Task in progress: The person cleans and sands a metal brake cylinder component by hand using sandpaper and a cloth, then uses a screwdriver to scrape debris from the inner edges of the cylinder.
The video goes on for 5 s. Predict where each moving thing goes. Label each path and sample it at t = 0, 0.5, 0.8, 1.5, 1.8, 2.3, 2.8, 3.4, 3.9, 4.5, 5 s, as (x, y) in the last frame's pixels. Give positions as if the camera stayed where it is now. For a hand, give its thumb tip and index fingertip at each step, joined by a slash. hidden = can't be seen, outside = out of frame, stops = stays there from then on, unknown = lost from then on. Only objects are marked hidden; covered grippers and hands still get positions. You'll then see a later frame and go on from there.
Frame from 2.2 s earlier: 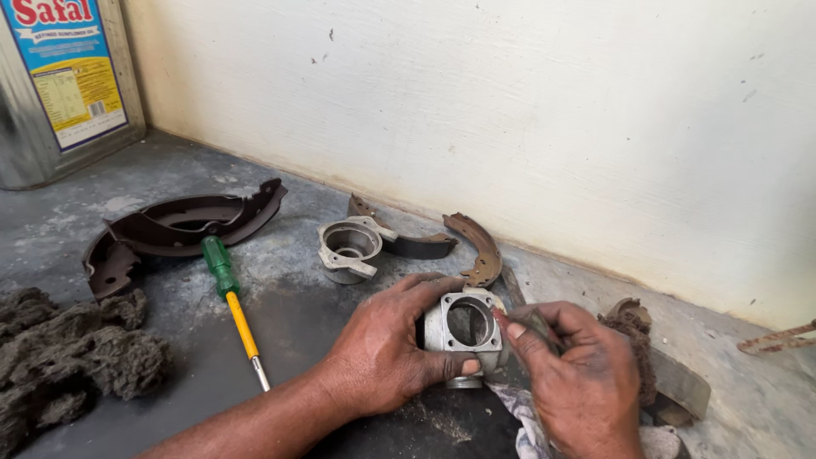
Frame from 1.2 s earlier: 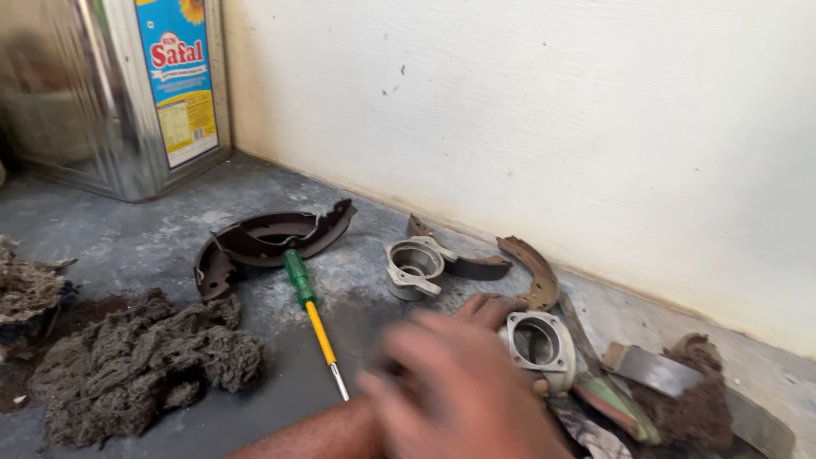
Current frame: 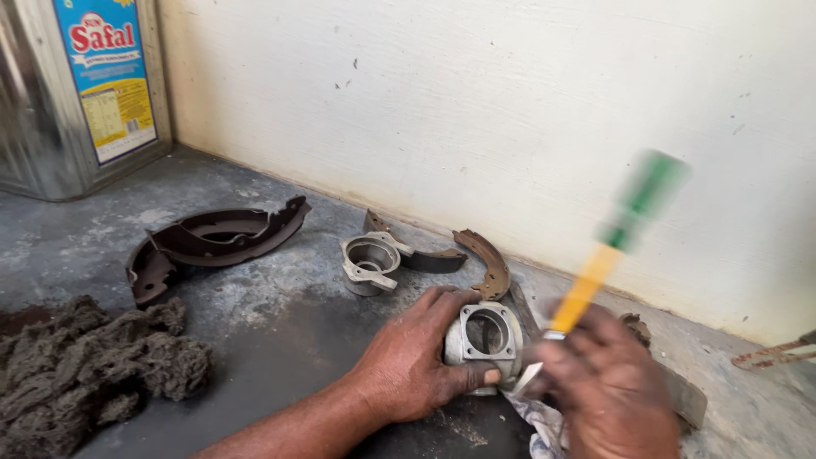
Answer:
screwdriver with green handle and yellow shaft: (599, 265) (687, 326) (666, 303) (663, 303) (659, 303) (659, 300) (657, 303) (662, 314) (667, 319) (672, 319) (673, 326)
right hand: (541, 338)/(550, 308) (559, 342)/(594, 321) (548, 327)/(579, 314) (545, 330)/(574, 316) (543, 339)/(572, 321) (546, 337)/(573, 321) (545, 339)/(572, 323) (542, 338)/(570, 320) (545, 340)/(573, 327) stops

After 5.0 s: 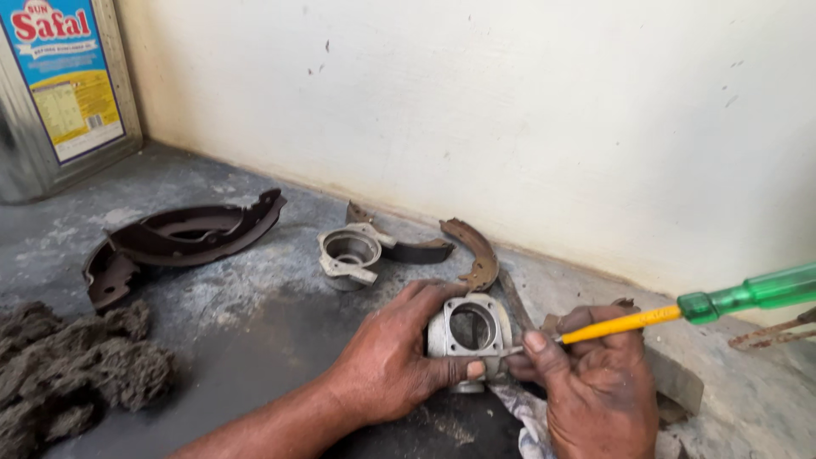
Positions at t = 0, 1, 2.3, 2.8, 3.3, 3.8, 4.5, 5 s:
screwdriver with green handle and yellow shaft: (668, 314) (683, 338) (666, 350) (656, 339) (667, 324) (682, 326) (672, 327) (679, 330)
left hand: (485, 370)/(462, 284) (485, 372)/(459, 286) (485, 375)/(463, 286) (485, 375)/(463, 286) (483, 376)/(461, 284) (482, 384)/(460, 287) stops
right hand: (535, 332)/(567, 317) (547, 337)/(570, 317) (534, 347)/(549, 339) (530, 347)/(542, 337) (533, 348)/(554, 337) (545, 335)/(570, 328) (533, 337)/(560, 327) (540, 335)/(568, 328)

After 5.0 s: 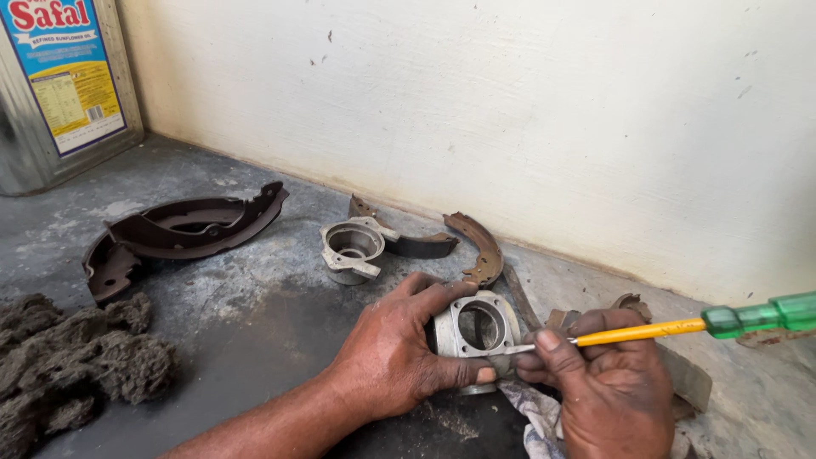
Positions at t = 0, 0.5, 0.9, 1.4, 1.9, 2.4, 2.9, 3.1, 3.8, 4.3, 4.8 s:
silver metal cylinder housing with square four-hole flange: (477, 334) (477, 335) (477, 336) (475, 333) (476, 334) (477, 332) (475, 332) (479, 339) (481, 347) stops
screwdriver with green handle and yellow shaft: (690, 325) (702, 329) (708, 326) (692, 317) (662, 325) (667, 330) (689, 328) (688, 389) (624, 399) (648, 404) (677, 397)
left hand: (492, 383)/(468, 286) (491, 386)/(466, 285) (490, 385)/(466, 289) (490, 385)/(466, 287) (491, 386)/(470, 287) (491, 384)/(469, 283) (490, 385)/(468, 283) (486, 393)/(475, 290) (486, 389)/(471, 302) (475, 381)/(489, 308) (483, 385)/(487, 308)
right hand: (547, 330)/(575, 323) (561, 335)/(583, 335) (567, 331)/(590, 328) (554, 332)/(571, 332) (524, 335)/(545, 328) (528, 340)/(547, 332) (545, 341)/(566, 338) (552, 332)/(575, 340) (545, 334)/(549, 330) (555, 340)/(563, 333) (541, 335)/(548, 331)

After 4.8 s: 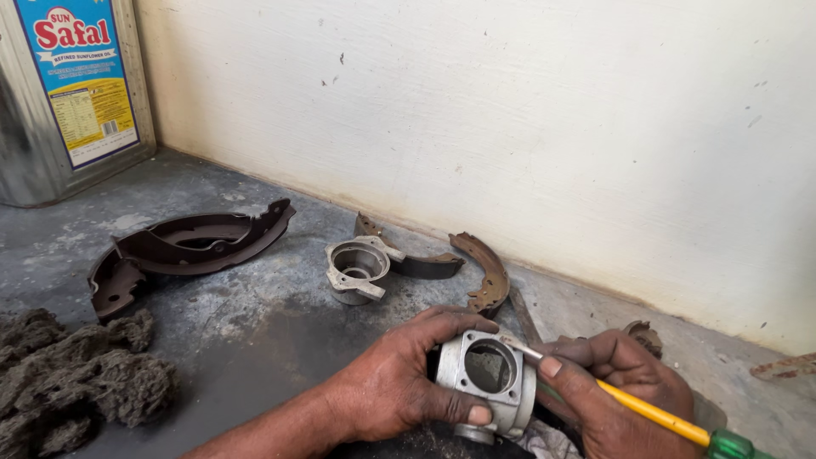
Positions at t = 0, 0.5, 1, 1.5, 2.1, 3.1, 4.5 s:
silver metal cylinder housing with square four-hole flange: (487, 379) (487, 380) (484, 378) (483, 379) (484, 357) (457, 324) (451, 327)
screwdriver with green handle and yellow shaft: (695, 433) (664, 419) (683, 416) (684, 410) (658, 431) (616, 411) (616, 370)
left hand: (489, 417)/(493, 332) (490, 419)/(494, 330) (488, 415)/(494, 331) (487, 415)/(492, 328) (490, 396)/(482, 307) (467, 374)/(457, 280) (465, 371)/(449, 278)
right hand: (549, 361)/(557, 357) (529, 368)/(536, 367) (547, 351)/(550, 355) (539, 345)/(548, 354) (528, 349)/(539, 351) (528, 332)/(526, 325) (495, 324)/(488, 342)

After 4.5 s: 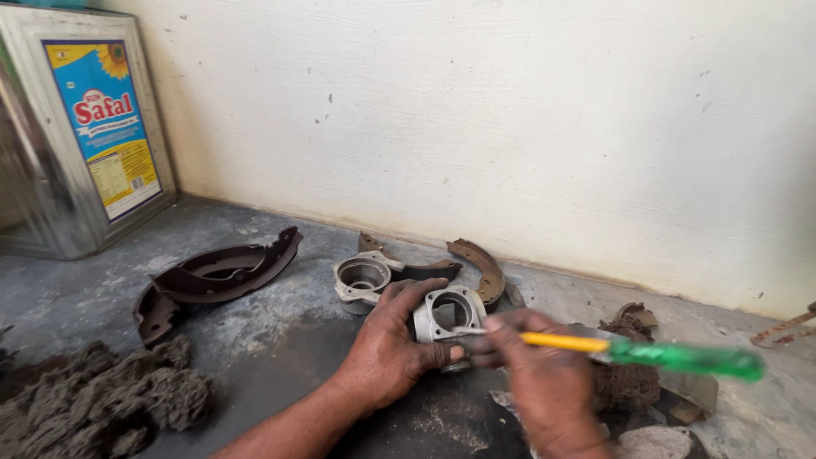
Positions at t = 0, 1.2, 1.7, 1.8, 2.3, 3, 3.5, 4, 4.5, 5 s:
screwdriver with green handle and yellow shaft: (599, 346) (613, 334) (595, 339) (606, 342) (581, 419) (562, 405) (563, 399) (570, 392) (565, 395) (586, 396)
right hand: (489, 317)/(486, 333) (500, 316)/(498, 328) (485, 321)/(481, 334) (495, 317)/(492, 326) (476, 364)/(475, 354) (464, 351)/(471, 338) (466, 346)/(467, 336) (467, 345)/(466, 334) (469, 348)/(469, 332) (486, 340)/(487, 331)

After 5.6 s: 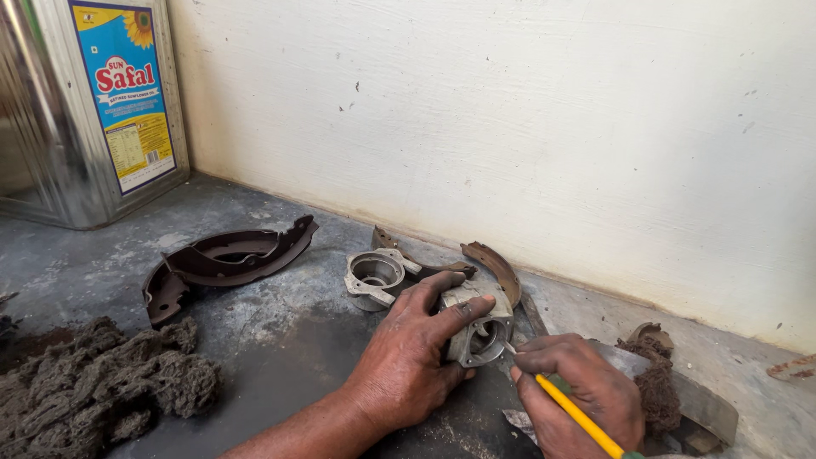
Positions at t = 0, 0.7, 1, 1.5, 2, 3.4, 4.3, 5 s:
silver metal cylinder housing with square four-hole flange: (476, 325) (487, 328) (483, 331) (485, 323) (479, 338) (456, 335) (459, 339) (448, 330)
screwdriver with green handle and yellow shaft: (609, 445) (587, 413) (600, 401) (608, 393) (662, 422) (577, 435) (606, 406) (651, 433)
left hand: (468, 382)/(494, 299) (471, 384)/(504, 313) (474, 382)/(506, 314) (471, 381)/(498, 305) (485, 349)/(461, 301) (473, 311)/(448, 279) (484, 337)/(452, 280) (451, 315)/(426, 279)
right hand: (518, 370)/(519, 369) (507, 377)/(513, 369) (498, 368)/(508, 370) (498, 361)/(507, 370) (565, 355)/(562, 349) (503, 369)/(500, 347) (490, 377)/(500, 377) (530, 358)/(536, 358)

